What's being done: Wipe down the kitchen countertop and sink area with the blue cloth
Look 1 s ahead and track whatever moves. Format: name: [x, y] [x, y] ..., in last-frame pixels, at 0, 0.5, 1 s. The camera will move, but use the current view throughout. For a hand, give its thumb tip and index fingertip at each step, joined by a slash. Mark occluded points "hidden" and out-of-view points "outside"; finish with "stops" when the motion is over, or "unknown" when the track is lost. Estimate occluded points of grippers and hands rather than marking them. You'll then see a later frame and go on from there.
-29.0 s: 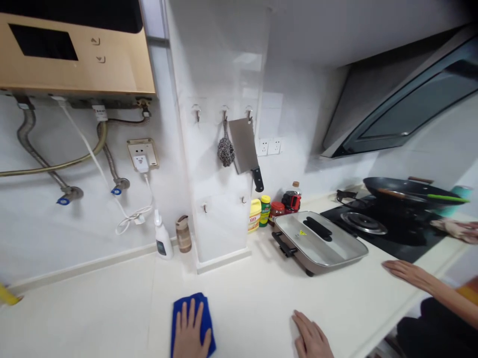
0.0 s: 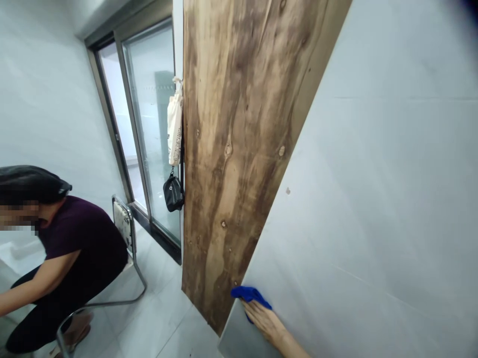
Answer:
blue cloth: [251, 297] [280, 235] [414, 311]
right hand: [259, 322]/[239, 307] [270, 256]/[259, 236] [373, 313]/[379, 289]

